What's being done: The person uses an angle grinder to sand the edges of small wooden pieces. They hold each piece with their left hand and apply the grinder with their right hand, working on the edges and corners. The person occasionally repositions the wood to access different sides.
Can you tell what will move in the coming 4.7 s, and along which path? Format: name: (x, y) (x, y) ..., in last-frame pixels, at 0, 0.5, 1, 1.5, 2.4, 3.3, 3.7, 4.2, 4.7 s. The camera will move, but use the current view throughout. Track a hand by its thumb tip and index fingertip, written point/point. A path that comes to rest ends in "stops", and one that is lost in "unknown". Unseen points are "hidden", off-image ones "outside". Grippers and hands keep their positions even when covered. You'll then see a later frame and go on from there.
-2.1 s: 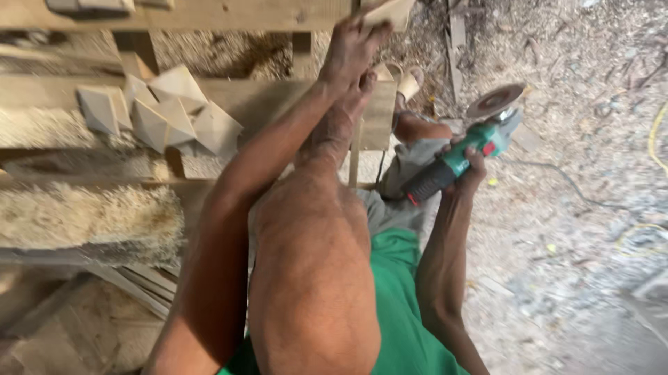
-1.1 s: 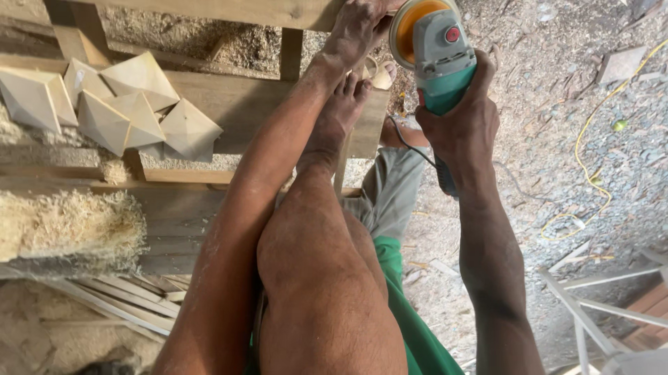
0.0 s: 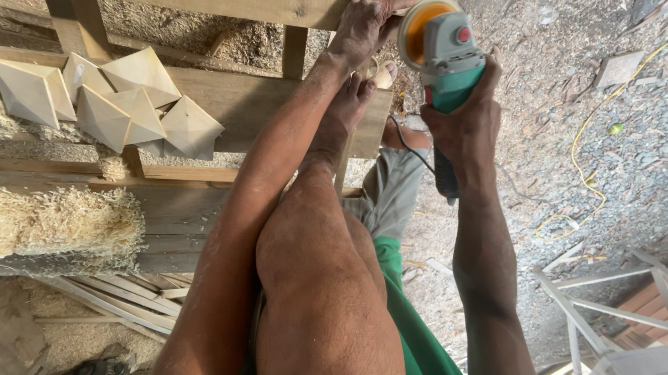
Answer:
teal angle grinder: (451, 83) (506, 108) (497, 115) (448, 89) (443, 87) (515, 126) (471, 105) (444, 90) (485, 96)
faceted wooden diamond piece: (400, 11) (429, 14) (430, 22) hidden hidden (440, 9) (415, 23) (418, 20) (422, 16)
left hand: (404, 17)/(411, 2) (426, 29)/outside (425, 29)/(427, 13) (404, 22)/(402, 12) (402, 23)/(406, 21) (429, 22)/outside (411, 34)/(414, 15) (400, 25)/(405, 10) (410, 29)/(411, 12)
right hand: (426, 105)/(483, 52) (470, 121)/(529, 92) (461, 131)/(524, 98) (422, 111)/(479, 60) (422, 111)/(474, 64) (478, 134)/(539, 115) (440, 123)/(499, 85) (422, 106)/(476, 63) (454, 111)/(510, 77)

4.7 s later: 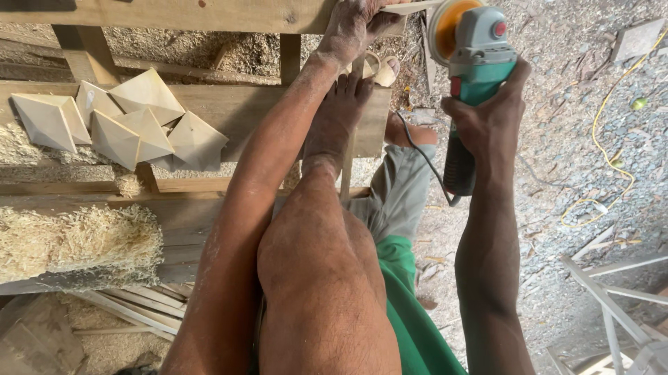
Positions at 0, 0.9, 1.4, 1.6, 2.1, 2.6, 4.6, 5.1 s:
teal angle grinder: (478, 83) (483, 91) (505, 113) (488, 98) (436, 75) (463, 80) (466, 105) (458, 112)
faceted wooden diamond piece: (409, 7) (411, 5) (415, 3) (405, 2) (400, 7) (396, 11) hidden hidden
left hand: (398, 22)/(398, 4) (403, 23)/outside (411, 8)/outside (390, 10)/outside (390, 15)/(391, 14) (388, 14)/(394, 7) unknown
right hand: (447, 101)/(503, 62) (449, 108)/(508, 72) (470, 125)/(534, 93) (454, 116)/(516, 81) (414, 97)/(464, 48) (432, 101)/(487, 55) (454, 108)/(488, 77) (446, 114)/(471, 87)

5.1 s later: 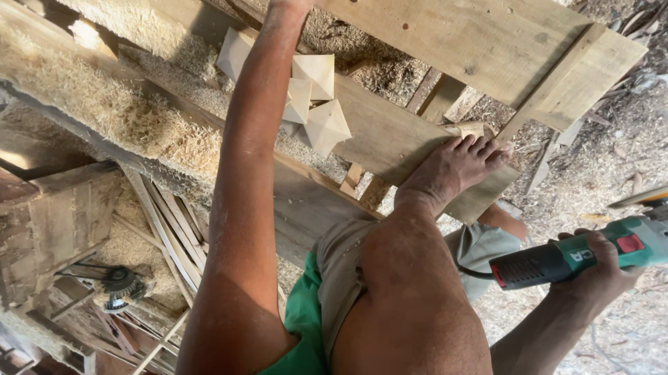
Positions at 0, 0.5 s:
teal angle grinder: (600, 248) (591, 259)
right hand: (589, 243)/(627, 233) (588, 253)/(608, 236)

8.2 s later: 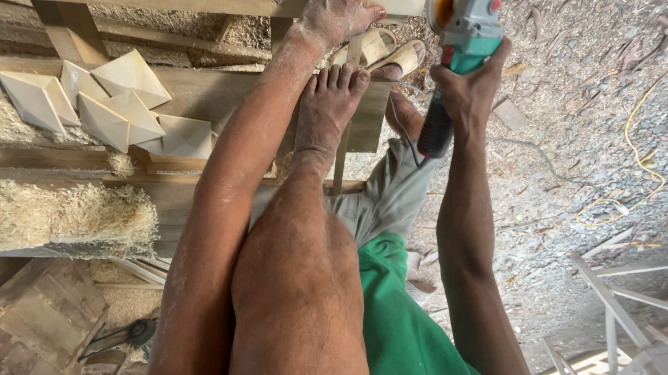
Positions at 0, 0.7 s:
teal angle grinder: (464, 57) (468, 100)
left hand: (382, 12)/(362, 3) (380, 23)/(386, 6)
right hand: (439, 70)/(484, 41) (446, 102)/(485, 87)

